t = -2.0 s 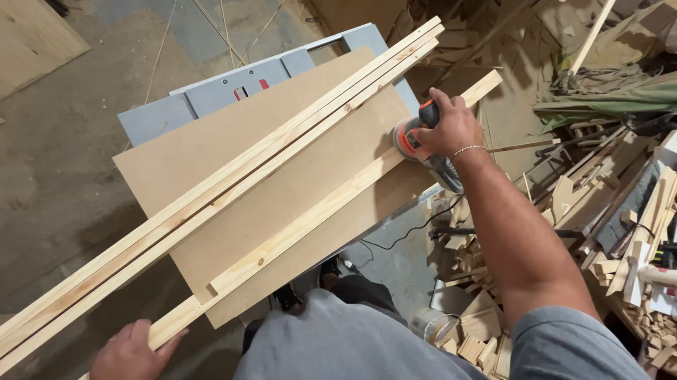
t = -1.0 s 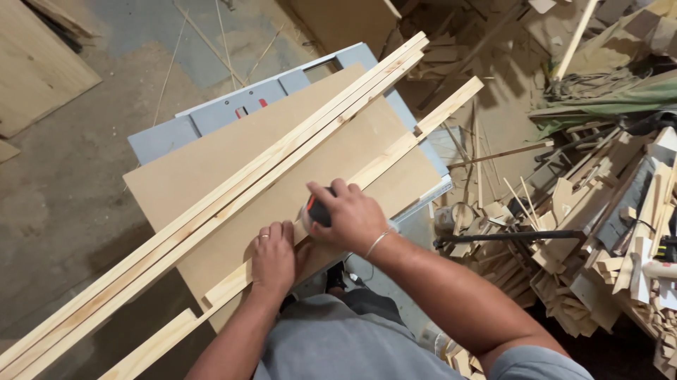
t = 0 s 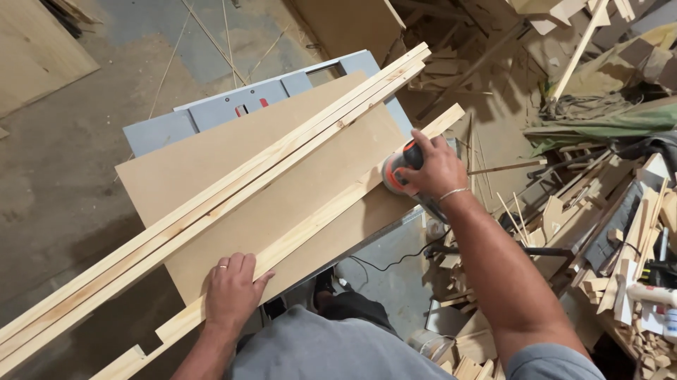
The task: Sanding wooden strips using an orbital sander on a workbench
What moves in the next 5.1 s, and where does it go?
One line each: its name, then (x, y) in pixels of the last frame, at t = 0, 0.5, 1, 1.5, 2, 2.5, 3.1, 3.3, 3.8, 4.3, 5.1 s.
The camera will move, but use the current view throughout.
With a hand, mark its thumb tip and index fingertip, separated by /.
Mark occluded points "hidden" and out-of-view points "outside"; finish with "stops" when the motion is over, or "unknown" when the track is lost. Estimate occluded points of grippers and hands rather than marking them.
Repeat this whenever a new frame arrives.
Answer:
orange and gray orbital sander: (405, 170) (404, 156) (403, 156) (402, 157) (399, 155) (401, 155) (377, 172) (360, 185) (305, 226) (329, 207) (377, 172)
notched wooden strip: (288, 243) (281, 248) (277, 248) (275, 247) (275, 248) (276, 248) (279, 245) (279, 245) (275, 246) (266, 259) (241, 272)
left hand: (273, 273)/(250, 270) (272, 273)/(249, 266) (272, 271)/(249, 259) (270, 271)/(249, 258) (271, 270)/(250, 258) (273, 270)/(250, 257) (273, 269)/(251, 257) (274, 269)/(252, 255) (272, 269)/(252, 256) (263, 283)/(239, 272) (227, 298)/(203, 291)
right hand: (401, 174)/(414, 132) (403, 153)/(412, 120) (406, 147)/(413, 119) (406, 149)/(409, 120) (405, 148)/(409, 119) (405, 149)/(410, 119) (379, 171)/(382, 139) (357, 189)/(358, 152) (290, 239)/(303, 203) (315, 213)/(322, 177) (378, 174)/(380, 135)

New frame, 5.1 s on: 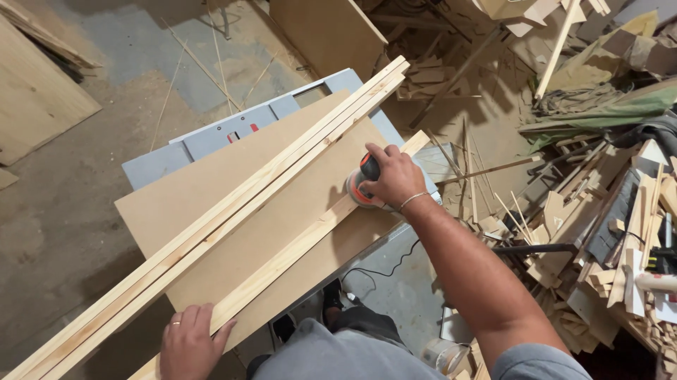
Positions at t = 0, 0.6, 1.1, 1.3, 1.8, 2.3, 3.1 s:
orange and gray orbital sander: (368, 184) (380, 174) (423, 143) (427, 138) (392, 163) (371, 180) (423, 145)
notched wooden strip: (245, 292) (236, 297) (233, 296) (233, 297) (233, 297) (225, 315) (212, 324)
left hand: (233, 318)/(209, 313) (303, 261)/(285, 249) (305, 260)/(285, 248) (305, 261)/(286, 246) (302, 263)/(283, 249) (284, 283)/(264, 270) (285, 283)/(264, 270)
right hand: (368, 185)/(367, 148) (380, 176)/(383, 136) (427, 140)/(433, 106) (431, 132)/(438, 101) (392, 168)/(398, 129) (367, 188)/(372, 150) (431, 136)/(432, 107)

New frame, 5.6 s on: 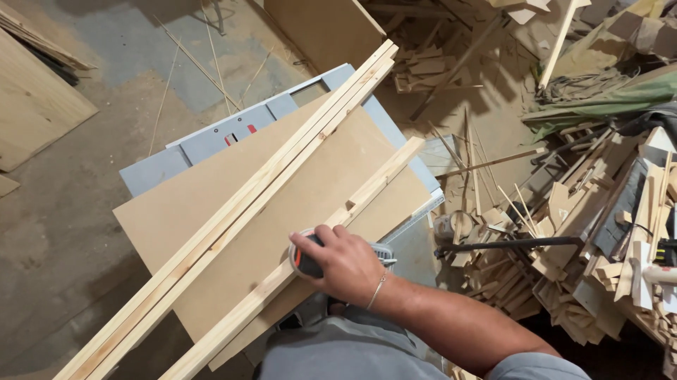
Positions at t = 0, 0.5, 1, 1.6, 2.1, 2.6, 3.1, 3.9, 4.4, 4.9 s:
orange and gray orbital sander: (311, 256) (409, 165) (419, 156) (318, 239) (360, 218) (372, 200) (274, 284) (335, 206) (284, 243) outside
notched wooden strip: hidden hidden (234, 312) (298, 249) (314, 243) (325, 229) (344, 208) (322, 216) (339, 191) (313, 221)
right hand: (304, 277)/(293, 236) (403, 169)/(414, 124) (420, 157)/(425, 117) (312, 254)/(312, 215) (352, 228)/(364, 185) (371, 203)/(376, 161) (271, 303)/(261, 257) (326, 213)/(331, 165) (283, 256)/(270, 207) outside

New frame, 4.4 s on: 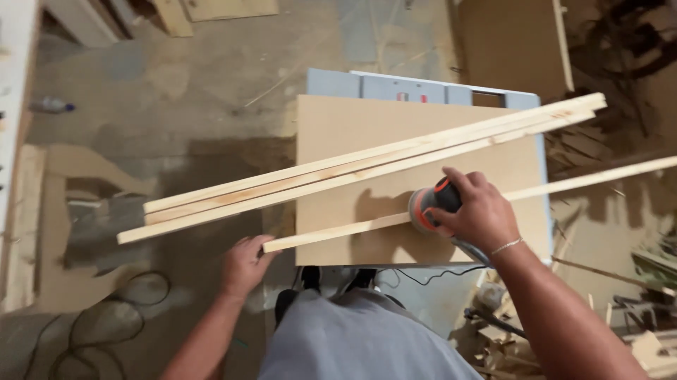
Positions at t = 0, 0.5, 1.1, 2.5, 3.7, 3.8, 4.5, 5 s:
orange and gray orbital sander: (438, 207) (293, 255) (282, 259) (571, 178) (263, 254) (258, 258) (412, 210) (520, 195)
notched wooden strip: (506, 197) (476, 206) (477, 204) (452, 204) (475, 195) (475, 199) (443, 211) (395, 222)
left hand: (279, 250)/(273, 239) (263, 251)/(269, 247) (267, 254)/(271, 250) (272, 260)/(269, 251) (276, 264)/(273, 271) (275, 266)/(272, 276) (234, 290)/(237, 292) (185, 289)/(169, 305)
right hand: (432, 217)/(445, 171) (288, 278)/(273, 231) (277, 278)/(265, 233) (576, 169)/(594, 139) (261, 272)/(240, 229) (251, 275)/(234, 234) (404, 222)/(418, 177) (523, 192)/(547, 157)

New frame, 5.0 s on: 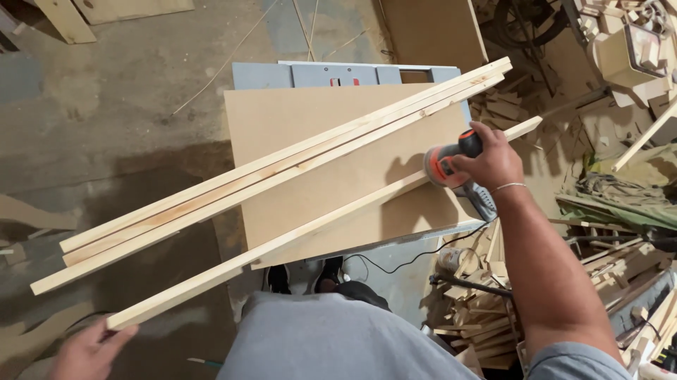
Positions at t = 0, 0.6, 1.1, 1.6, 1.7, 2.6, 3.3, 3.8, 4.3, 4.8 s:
orange and gray orbital sander: (455, 165) (379, 192) (366, 204) (471, 167) (489, 162) (394, 180) (393, 183) (477, 157) (519, 153) (501, 149)
notched wooden strip: (349, 210) (334, 216) (341, 218) (336, 219) (338, 218) (333, 216) (330, 219) (326, 221) (309, 230) (286, 247)
left hand: (133, 327)/(118, 349) (323, 243)/(312, 221) (311, 229)/(312, 218) (309, 223)/(315, 214) (307, 226)/(315, 214) (320, 233)/(292, 232) (308, 241)/(277, 237) (311, 236)/(284, 238) (308, 244)/(282, 238) (275, 260)/(259, 255)
right hand: (456, 161)/(472, 125) (396, 198)/(405, 155) (402, 189)/(408, 163) (518, 148)/(529, 118) (533, 142)/(547, 112) (448, 163)/(453, 140) (445, 171)/(454, 147) (534, 144)/(548, 114) (574, 135)/(585, 115) (550, 145)/(561, 109)

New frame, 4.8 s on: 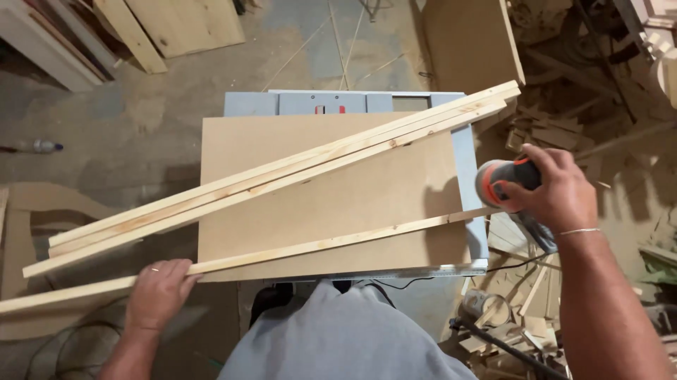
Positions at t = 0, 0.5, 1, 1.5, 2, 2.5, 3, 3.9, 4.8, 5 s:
orange and gray orbital sander: (509, 186) (490, 171) (430, 186) (424, 189) (435, 181) stops
notched wooden strip: (217, 265) (238, 267) (142, 297) (156, 288) (199, 282) (170, 286) (140, 290) (156, 344) (288, 366) (284, 355)
left hand: (201, 275)/(186, 268) (131, 281)/(129, 277) outside outside/(20, 299) outside/(30, 297) outside outside outside outside/(81, 344) outside/(116, 355)
right hand: (506, 190)/(525, 148) (485, 185)/(494, 141) (425, 199)/(422, 161) (412, 202)/(406, 167) (416, 201)/(411, 162) unknown

